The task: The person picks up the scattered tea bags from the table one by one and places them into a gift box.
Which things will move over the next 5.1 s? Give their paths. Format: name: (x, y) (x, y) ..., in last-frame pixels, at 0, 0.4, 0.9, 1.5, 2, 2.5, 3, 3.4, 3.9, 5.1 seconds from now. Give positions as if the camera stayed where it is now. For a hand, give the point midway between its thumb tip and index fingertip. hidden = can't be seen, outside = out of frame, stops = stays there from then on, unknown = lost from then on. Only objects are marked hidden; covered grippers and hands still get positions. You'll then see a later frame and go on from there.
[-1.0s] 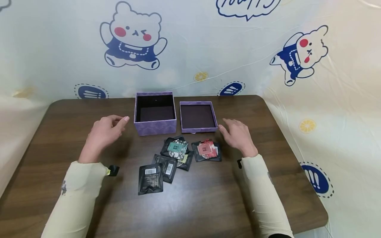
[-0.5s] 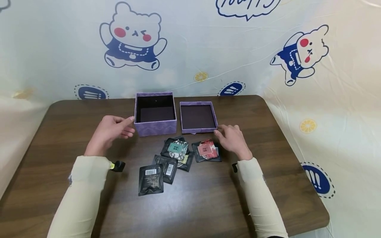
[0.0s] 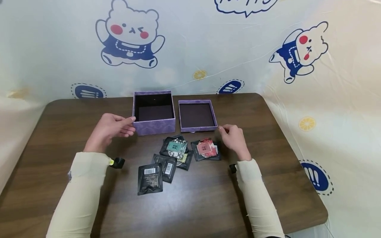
red-label tea bag: (205, 149) (205, 149) (204, 150) (208, 148) (206, 147) (203, 138) (189, 123) (173, 114) (159, 104) (159, 113)
right hand: (213, 130) (204, 138) (202, 142) (208, 139) (209, 138) (208, 130) (196, 117) (180, 107) (167, 99) (159, 106)

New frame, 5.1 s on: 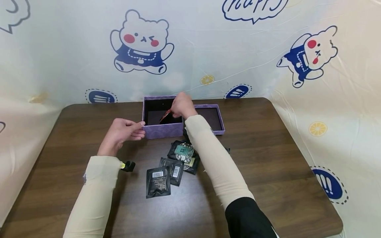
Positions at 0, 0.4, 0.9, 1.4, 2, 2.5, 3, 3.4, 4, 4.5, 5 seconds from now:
teal-label tea bag: (182, 151) (182, 151) (182, 151) (182, 151) (182, 151) (182, 150) (185, 150) (186, 146) (184, 140) (179, 132) (174, 124)
right hand: (168, 110) (167, 111) (186, 114) (193, 131) (191, 143) (189, 145) (191, 144) (192, 138) (190, 132) (184, 123) (181, 117)

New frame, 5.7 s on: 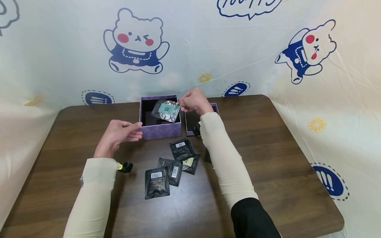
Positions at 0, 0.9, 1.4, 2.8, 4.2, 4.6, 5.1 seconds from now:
teal-label tea bag: (166, 110) (165, 115) (165, 117) (161, 122) stops
right hand: (175, 105) (165, 107) (163, 110) (183, 120) (188, 153) (190, 151) (192, 147)

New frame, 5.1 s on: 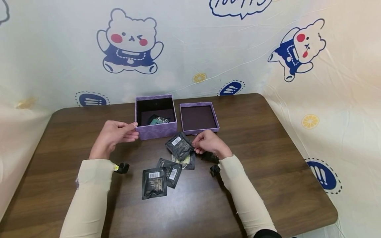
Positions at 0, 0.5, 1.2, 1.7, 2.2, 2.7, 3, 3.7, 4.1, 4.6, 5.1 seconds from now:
black tea bag with barcode: (180, 146) (180, 141) (169, 121) (159, 110) (156, 107) (155, 111) (156, 115) (159, 117) (157, 119) stops
right hand: (188, 146) (190, 140) (181, 122) (170, 112) (164, 109) (162, 112) (161, 115) (160, 114) (161, 111) (171, 113) (178, 133)

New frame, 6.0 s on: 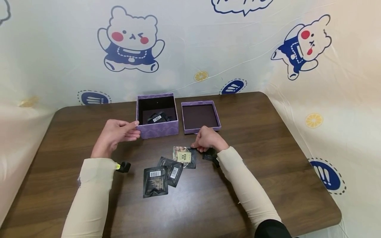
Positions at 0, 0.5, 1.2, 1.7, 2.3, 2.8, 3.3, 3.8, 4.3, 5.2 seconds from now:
yellow-label tea bag: (185, 157) (184, 158) (187, 152) (185, 142) (174, 125) (167, 113) (162, 109) (161, 109) (162, 113) (160, 118)
right hand: (189, 148) (188, 150) (191, 141) (191, 133) (182, 117) (176, 109) (170, 105) (166, 105) (164, 108) (175, 105)

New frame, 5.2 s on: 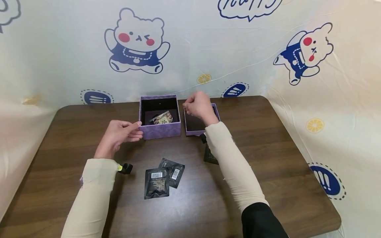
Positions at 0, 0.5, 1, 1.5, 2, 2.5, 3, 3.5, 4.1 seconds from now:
black tea bag with barcode: (210, 155) (210, 155) (210, 155) (210, 155) (219, 156) (218, 155) (217, 151) (215, 150) (204, 139)
right hand: (178, 106) (197, 118) (211, 131) (220, 140) (221, 147) (223, 148) (221, 146) (220, 142) (208, 131)

